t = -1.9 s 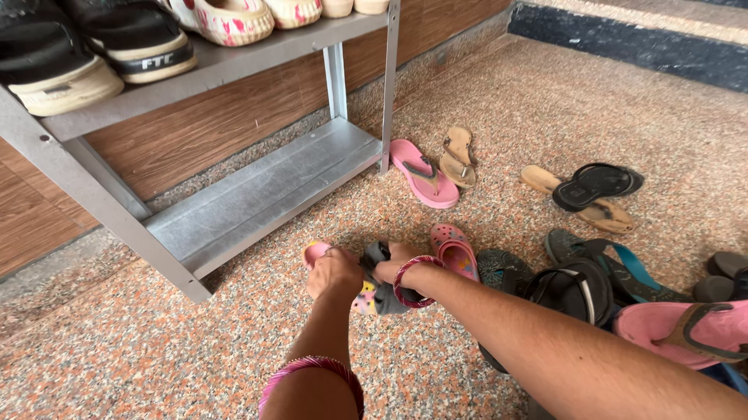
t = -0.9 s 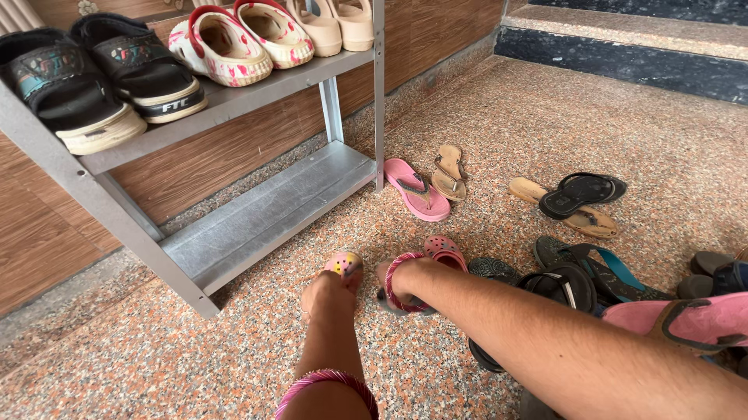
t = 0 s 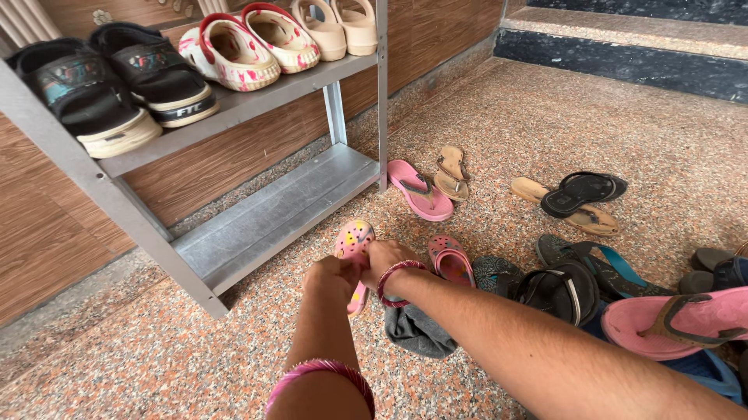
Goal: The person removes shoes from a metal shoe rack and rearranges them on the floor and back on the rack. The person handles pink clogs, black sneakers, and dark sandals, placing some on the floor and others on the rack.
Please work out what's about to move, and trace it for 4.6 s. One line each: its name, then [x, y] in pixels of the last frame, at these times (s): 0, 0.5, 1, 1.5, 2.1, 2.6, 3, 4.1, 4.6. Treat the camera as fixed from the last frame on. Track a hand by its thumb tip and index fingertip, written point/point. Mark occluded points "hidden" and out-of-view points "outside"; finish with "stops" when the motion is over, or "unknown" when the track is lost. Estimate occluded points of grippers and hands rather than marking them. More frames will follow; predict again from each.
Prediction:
pink clog with yellow charms: [354, 254] [338, 205] [302, 185] [234, 67] [215, 39] [199, 15] outside [206, 4] [201, 1]
left hand: [348, 260]/[355, 257] [343, 246]/[317, 232] [293, 193]/[283, 205] [209, 64]/[196, 87] [189, 44]/[175, 56] [194, 47]/[176, 46] [182, 51]/[168, 37] [217, 75]/[221, 60] [223, 92]/[217, 51]
right hand: [356, 269]/[373, 267] [356, 227]/[357, 208] [323, 199]/[332, 175] [267, 98]/[263, 71] [238, 55]/[239, 37] [238, 40]/[234, 27] [219, 21]/[211, 0] [243, 43]/[247, 36] [245, 38]/[245, 38]

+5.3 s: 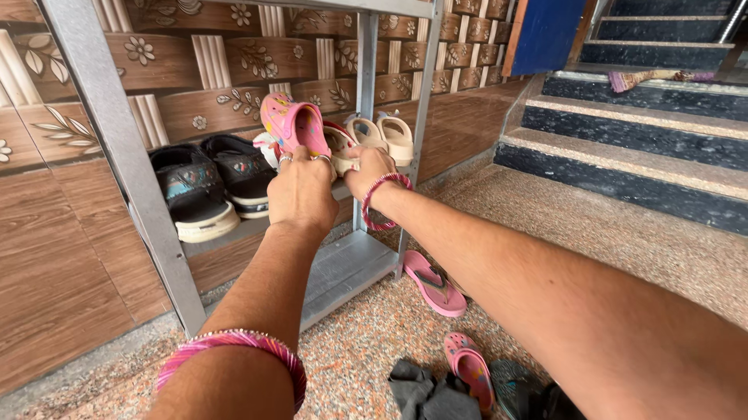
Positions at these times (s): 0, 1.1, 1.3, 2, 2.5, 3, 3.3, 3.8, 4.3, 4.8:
pink clog with yellow charms: [294, 126] [318, 159] stops
pink clog with dark charms: [470, 370] [470, 370] [470, 370] [470, 370] [460, 363] [403, 332] [376, 350] [364, 363] [376, 363] [397, 379]
left hand: [319, 199]/[322, 179] [430, 326]/[428, 309] [436, 331]/[433, 316] [458, 355]/[451, 338] [443, 348]/[440, 336] [406, 329]/[377, 294] [380, 367]/[349, 312] [362, 407]/[339, 325] [373, 402]/[344, 311] [386, 405]/[373, 333]
right hand: [351, 173]/[349, 155] [438, 304]/[430, 295] [450, 321]/[438, 311] [461, 354]/[454, 358] [447, 331]/[446, 337] [427, 318]/[410, 314] [393, 328]/[369, 323] [383, 347]/[357, 344] [398, 339]/[388, 344] [406, 348]/[405, 359]

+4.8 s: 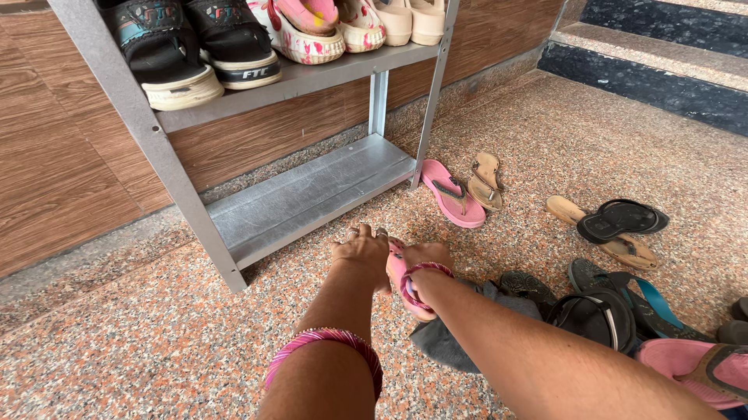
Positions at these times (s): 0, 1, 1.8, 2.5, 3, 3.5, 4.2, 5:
pink clog with dark charms: [402, 274] [392, 300] [392, 300] [392, 300] [392, 300] [392, 300] [380, 303] [404, 288]
dark grey cloth: [446, 339] [446, 339] [483, 323] [439, 248] [434, 214] [420, 219] [384, 252] [408, 253]
left hand: [390, 299]/[381, 231] [431, 293]/[432, 269] [471, 293]/[467, 277] [442, 198]/[412, 200] [422, 183]/[408, 228] [411, 190]/[395, 198] [376, 262]/[360, 268] [390, 248]/[369, 259]
right hand: [416, 249]/[414, 260] [453, 295]/[447, 281] [480, 271]/[483, 271] [449, 210]/[444, 200] [462, 179]/[448, 190] [427, 190]/[415, 206] [382, 242]/[376, 222] [406, 243]/[410, 231]

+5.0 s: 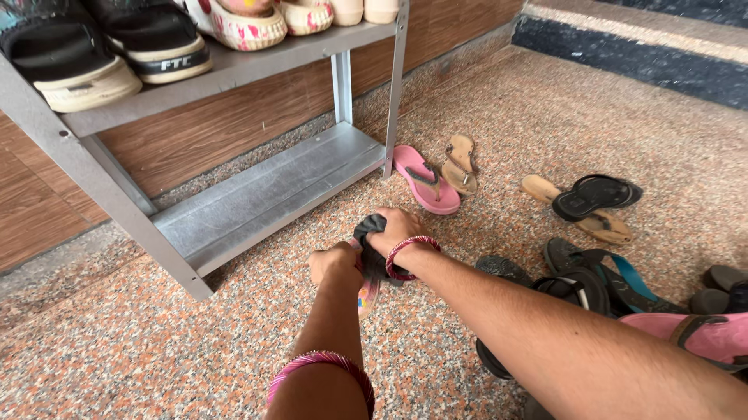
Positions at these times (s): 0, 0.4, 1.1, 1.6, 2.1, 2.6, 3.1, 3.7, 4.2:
pink clog with dark charms: [367, 286] [358, 230] [367, 221] [367, 232] [385, 269] [405, 264] [393, 272] [388, 268] [389, 264]
dark grey cloth: [374, 247] [394, 264] [403, 248] [419, 278] [391, 226] [414, 215] [413, 244] [413, 262] [435, 255]
left hand: [355, 243]/[335, 256] [362, 227]/[335, 243] [363, 211]/[356, 235] [355, 217]/[348, 233] [368, 221]/[354, 225] [403, 236]/[394, 231] [388, 236]/[381, 225] [388, 227]/[384, 211] [392, 211]/[391, 233]
right hand: [370, 237]/[375, 224] [371, 258]/[383, 245] [394, 240]/[394, 219] [418, 284]/[407, 243] [387, 223]/[385, 188] [431, 227]/[428, 183] [413, 237]/[399, 210] [396, 249]/[394, 240] [421, 237]/[429, 216]

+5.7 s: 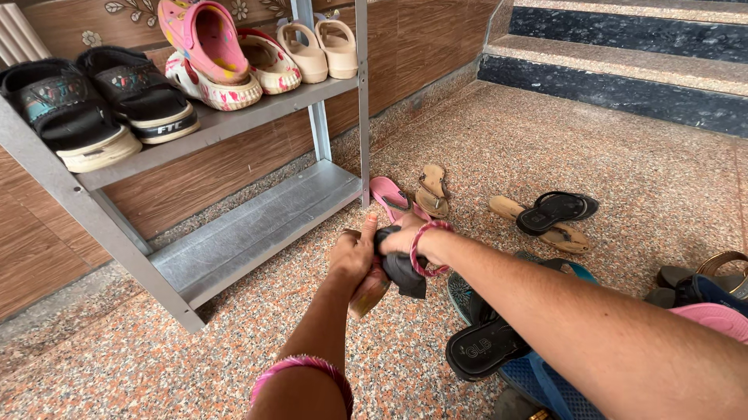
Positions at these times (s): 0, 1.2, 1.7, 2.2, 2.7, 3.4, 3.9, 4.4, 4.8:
pink clog with dark charms: [369, 289] [356, 279] [356, 271] [355, 249] [362, 284] [373, 300] [367, 311] stops
dark grey cloth: [401, 264] [410, 265] [412, 269] [408, 300] [377, 268] [378, 271] [383, 286] [423, 288] [423, 288]
left hand: [375, 216]/[360, 239] [359, 223]/[359, 238] [343, 223]/[329, 237] [313, 222]/[320, 241] [347, 205]/[371, 242] [370, 247]/[374, 260] [376, 262]/[379, 277] [368, 279]/[358, 282] [355, 273]/[347, 283]
right hand: [381, 251]/[384, 245] [407, 249]/[391, 239] [413, 247]/[409, 253] [396, 281]/[399, 286] [372, 253]/[372, 240] [381, 290]/[372, 274] [397, 291]/[390, 279] [375, 295]/[381, 278] [352, 296]/[359, 293]

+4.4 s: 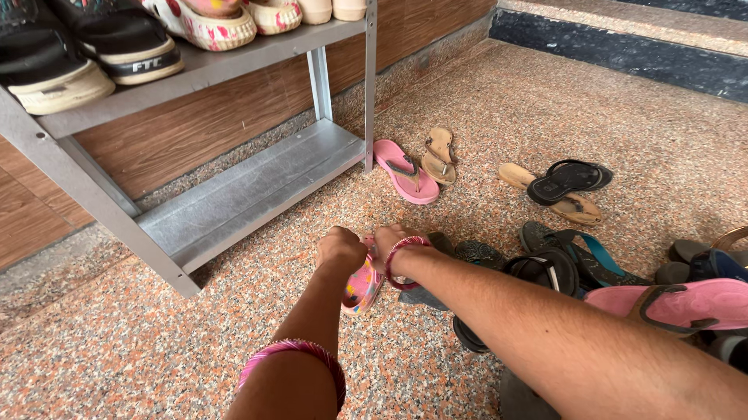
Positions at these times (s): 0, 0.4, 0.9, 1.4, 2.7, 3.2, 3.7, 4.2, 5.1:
pink clog with yellow charms: [214, 6] [214, 6] [214, 6] [214, 6] [214, 6] [214, 6] [214, 6] outside outside
pink clog with dark charms: [363, 281] [364, 277] [363, 243] [358, 234] [344, 133] outside outside outside outside
left hand: [367, 246]/[357, 249] [354, 240]/[345, 250] [352, 227]/[346, 241] [337, 233]/[347, 232] [335, 128]/[318, 116] outside outside outside outside
right hand: [376, 263]/[383, 245] [351, 263]/[358, 260] [364, 238]/[364, 243] [380, 243]/[372, 244] [360, 139]/[356, 119] [320, 33]/outside outside outside outside

